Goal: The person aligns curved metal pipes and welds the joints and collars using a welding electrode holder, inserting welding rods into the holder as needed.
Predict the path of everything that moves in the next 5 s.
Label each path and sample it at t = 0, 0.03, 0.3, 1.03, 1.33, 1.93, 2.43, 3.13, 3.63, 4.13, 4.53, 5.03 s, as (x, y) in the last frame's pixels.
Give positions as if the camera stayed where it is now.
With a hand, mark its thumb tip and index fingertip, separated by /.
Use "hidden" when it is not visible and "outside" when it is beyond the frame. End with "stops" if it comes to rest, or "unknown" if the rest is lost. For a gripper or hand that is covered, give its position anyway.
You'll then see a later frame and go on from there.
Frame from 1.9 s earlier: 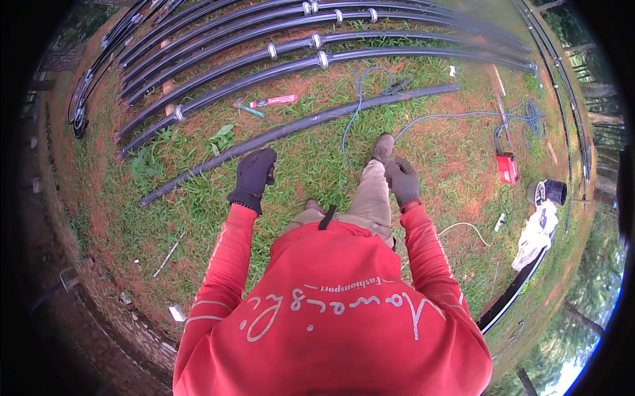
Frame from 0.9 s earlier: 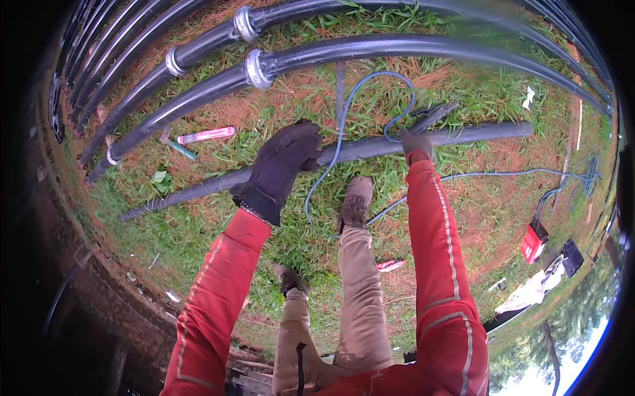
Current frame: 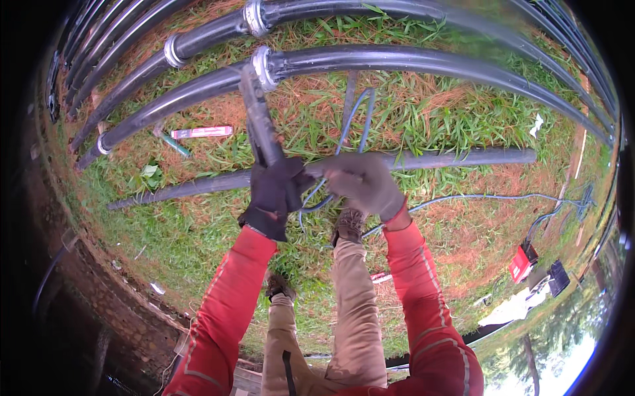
welding electrode holder with blue cable: (262, 129) (257, 144) (213, 220) (220, 273) (180, 335) (118, 356) (145, 322) (126, 256) (81, 222) (89, 228) (99, 179) (111, 104)
flat metal chipping hammer: (350, 94) (350, 94) (357, 109) (424, 130) (354, 249) (202, 321) (150, 337) (137, 270) (84, 237) (85, 241) (95, 189) (115, 106)
left hand: (300, 173)/(289, 158) (291, 177)/(279, 165) (248, 249)/(241, 230) (270, 316)/(260, 279) (263, 376)/(247, 322) outside/(155, 342) (204, 349)/(202, 339) (136, 309)/(142, 304) (96, 286)/(102, 282) (81, 263)/(85, 259) (77, 224)/(79, 218) (101, 175)/(102, 164)
right hand: (348, 159)/(348, 157) (366, 138)/(363, 140) (366, 107)/(363, 97) (432, 156)/(436, 134) (350, 328)/(351, 293) (213, 378)/(212, 371) (200, 355)/(209, 356) (157, 283)/(173, 283) (106, 253)/(119, 256) (106, 258)/(115, 261) (112, 207)/(117, 204) (131, 119)/(134, 115)

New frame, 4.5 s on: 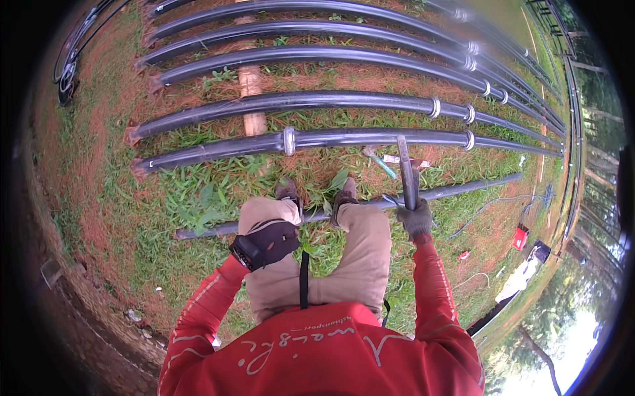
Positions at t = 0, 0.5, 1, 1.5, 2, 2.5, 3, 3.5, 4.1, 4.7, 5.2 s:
welding electrode holder with blue cable: (407, 176) (374, 107) (384, 109) (418, 172) (407, 180) stops
flat metal chipping hammer: (416, 183) (368, 112) (372, 116) (376, 127) (376, 127) (377, 113) (437, 96) (389, 87) (303, 92) (329, 163) (322, 161)
silver pipe collar ring: (436, 107) (436, 107) (436, 107) (436, 107) (436, 107) (436, 107) (437, 102) (382, 98) (290, 102) stops
left hand: (297, 245)/(296, 235) (336, 177)/(337, 165) (326, 168)/(329, 157) (327, 158)/(332, 145) (321, 152)/(324, 137) (322, 149)/(325, 135) (290, 125)/(287, 108) (283, 116)/(280, 100) (279, 108)/(270, 86) (294, 120)/(293, 84) (289, 115)/(289, 86)
right hand: (398, 207)/(405, 205) (374, 132)/(373, 129) (378, 130)/(378, 129) (403, 169)/(397, 174) (401, 174)/(402, 181) (373, 124)/(383, 119) (433, 106)/(439, 98) (390, 99)/(392, 91) (307, 106)/(304, 99) (341, 172)/(337, 160) (335, 168)/(333, 156)

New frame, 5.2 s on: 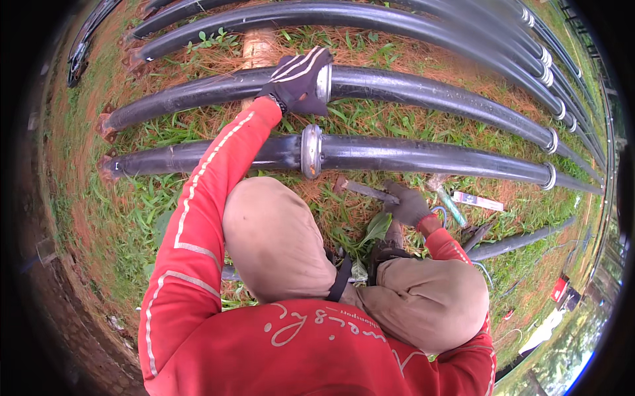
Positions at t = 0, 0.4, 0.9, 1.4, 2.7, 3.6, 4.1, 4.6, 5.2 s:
welding electrode holder with blue cable: (476, 236) (478, 234) (480, 231) (487, 239) (426, 124) (393, 116) (390, 118) (383, 111) (369, 110)
left hand: (321, 105)/(325, 53) (324, 102)/(322, 47) (318, 99)/(314, 45) (322, 103)/(318, 48) (322, 104)/(327, 53) (323, 103)/(320, 50) (329, 104)/(322, 55) (320, 101)/(321, 51) (322, 105)/(323, 49)
right hand: (386, 206)/(385, 185) (481, 188)/(476, 194) (464, 228)/(484, 227) (482, 238)/(483, 245) (422, 187)/(431, 148) (398, 158)/(415, 130) (395, 159)/(411, 130) (390, 158)/(405, 130) (378, 155)/(392, 129)

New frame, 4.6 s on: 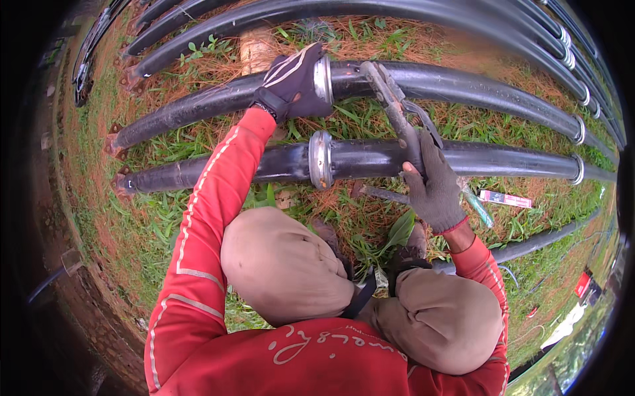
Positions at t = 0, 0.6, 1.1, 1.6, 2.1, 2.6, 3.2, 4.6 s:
welding electrode holder with blue cable: (396, 112) (380, 111) (378, 113) (378, 114) (387, 108) (382, 114) stops
right hand: (407, 165)/(422, 130) (393, 162)/(407, 130) (392, 161)/(405, 127) (392, 162)/(406, 130) (398, 159)/(412, 126) (392, 163)/(407, 130) stops

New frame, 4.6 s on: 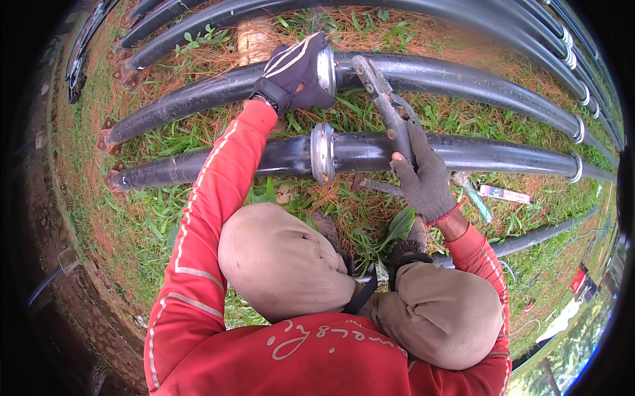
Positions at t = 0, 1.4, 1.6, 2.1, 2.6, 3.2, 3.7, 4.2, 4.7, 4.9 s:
welding electrode holder with blue cable: (385, 105) (463, 98) (462, 94) (463, 96) (469, 94) (469, 95) (470, 96) (475, 103) (522, 158) (540, 152)
left hand: (336, 88)/(323, 42) (351, 80)/(334, 47) (349, 82)/(329, 51) (339, 93)/(326, 45) (331, 100)/(319, 28) (316, 106)/(305, 40) (314, 106)/(306, 41) (313, 103)/(305, 38) (306, 84)/(307, 36) (305, 83)/(306, 37)
right hand: (396, 156)/(411, 122) (439, 129)/(450, 114) (441, 125)/(451, 112) (444, 128)/(450, 113) (449, 128)/(454, 118) (451, 123)/(456, 114) (450, 124)/(456, 112) (456, 131)/(462, 123) (486, 204)/(500, 181) (498, 202)/(518, 170)

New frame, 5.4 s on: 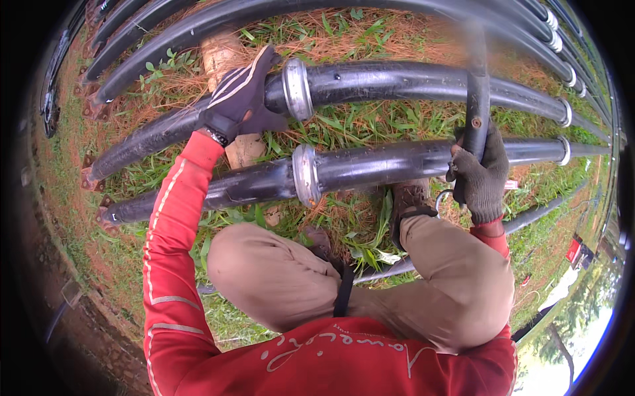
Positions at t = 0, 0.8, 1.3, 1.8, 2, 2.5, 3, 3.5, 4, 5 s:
welding electrode holder with blue cable: (477, 101) (471, 92) (463, 96) (464, 96) (463, 96) (458, 97) (448, 99) (392, 87) (375, 85) (376, 79)
left hand: (281, 121)/(273, 47) (290, 124)/(276, 61) (302, 130)/(292, 62) (307, 125)/(293, 60) (307, 124)/(293, 60) (305, 123)/(291, 62) (306, 122)/(290, 65) (301, 118)/(288, 66) stops
right hand: (459, 148)/(472, 119) (465, 140)/(469, 112) (459, 146)/(464, 115) (457, 146)/(464, 115) (457, 147)/(465, 115) (454, 151)/(460, 115) (450, 153)/(455, 113) (429, 133)/(423, 85) (420, 130)/(405, 80) (421, 122)/(404, 72)

